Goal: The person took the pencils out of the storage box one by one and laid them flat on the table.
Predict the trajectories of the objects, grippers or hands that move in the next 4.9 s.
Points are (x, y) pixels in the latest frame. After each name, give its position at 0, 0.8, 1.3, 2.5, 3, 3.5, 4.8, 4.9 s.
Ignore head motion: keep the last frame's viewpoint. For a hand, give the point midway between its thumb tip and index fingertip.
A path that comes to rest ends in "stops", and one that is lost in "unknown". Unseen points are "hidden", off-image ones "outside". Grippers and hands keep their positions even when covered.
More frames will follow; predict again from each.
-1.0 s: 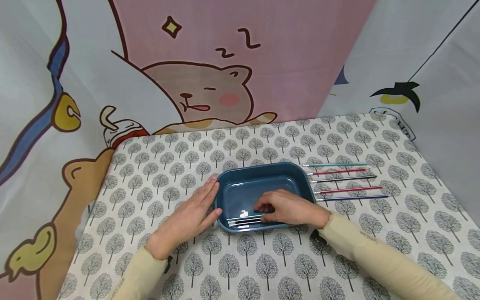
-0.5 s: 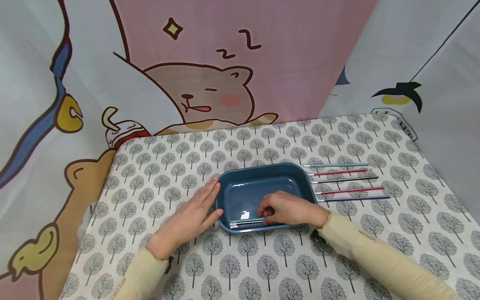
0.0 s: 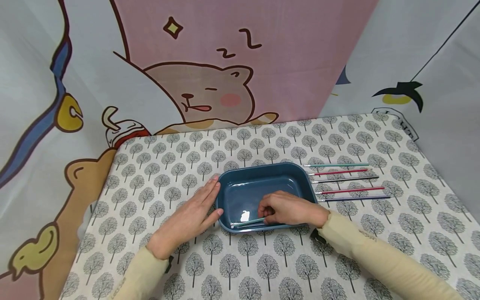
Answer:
teal pencil: (264, 218) (264, 214) (268, 203) (283, 192) (298, 195) (318, 194) (352, 200) (354, 200)
right hand: (268, 222) (267, 218) (269, 206) (290, 195) (306, 196) (326, 197) (361, 204) (363, 205)

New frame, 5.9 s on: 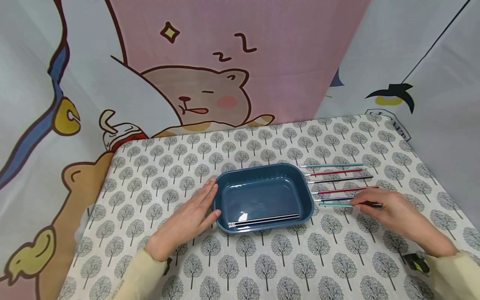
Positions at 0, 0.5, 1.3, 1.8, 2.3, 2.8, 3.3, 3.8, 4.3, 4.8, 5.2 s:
right hand: (360, 208) (357, 207) (355, 209) (354, 209) (353, 210) (353, 210) (353, 209) (355, 202) (334, 201) (295, 205) (276, 207)

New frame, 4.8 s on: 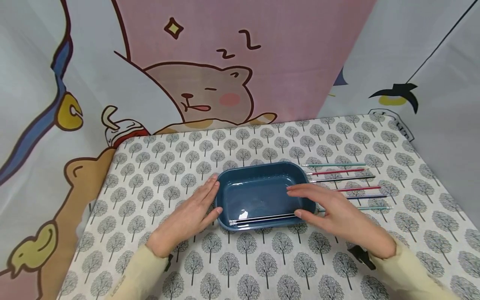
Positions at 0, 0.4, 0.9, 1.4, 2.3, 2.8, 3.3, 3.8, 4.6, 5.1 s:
black pencil: (265, 217) (265, 217) (265, 217) (265, 217) (264, 217) (265, 216) (265, 211) (265, 208) stops
right hand: (297, 204) (277, 206) (266, 210) (263, 213) (265, 221) (266, 220) (264, 212) stops

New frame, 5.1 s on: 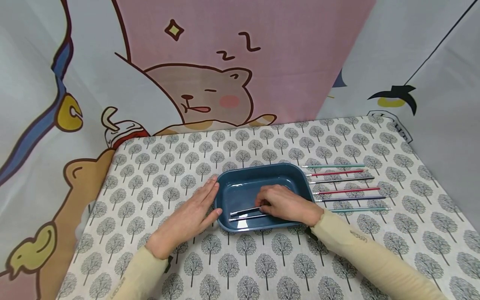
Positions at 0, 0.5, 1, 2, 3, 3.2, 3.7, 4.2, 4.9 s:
black pencil: (264, 208) (263, 203) (263, 198) (281, 192) (321, 197) (331, 200) (349, 207) (357, 213) (358, 218)
right hand: (263, 210) (262, 205) (265, 200) (287, 195) (330, 201) (339, 204) (358, 210) (365, 217) (360, 221)

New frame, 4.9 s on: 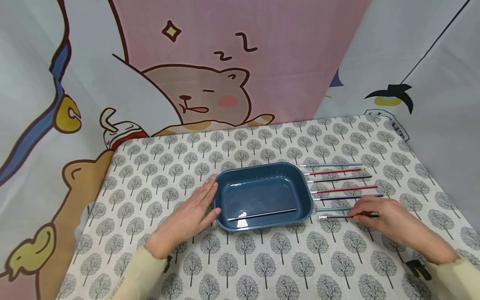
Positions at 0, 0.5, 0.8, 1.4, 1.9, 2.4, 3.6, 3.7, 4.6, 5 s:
right hand: (357, 219) (357, 220) (357, 220) (356, 219) (358, 213) (350, 198) (278, 199) (275, 199) (256, 206) (256, 210)

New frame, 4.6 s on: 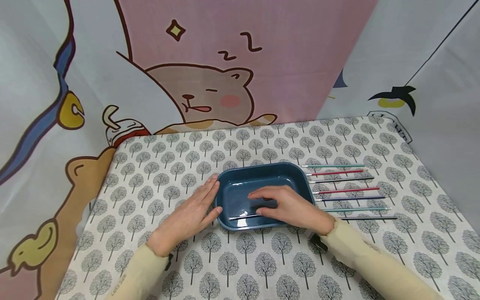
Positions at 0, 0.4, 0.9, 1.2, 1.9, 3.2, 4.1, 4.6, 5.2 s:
dark blue pencil: (264, 214) (264, 214) (264, 214) (264, 214) (264, 214) (264, 204) (269, 201) (284, 201) (308, 204)
right hand: (257, 206) (257, 209) (259, 215) (259, 215) (263, 217) (265, 207) (274, 204) (290, 204) (316, 207)

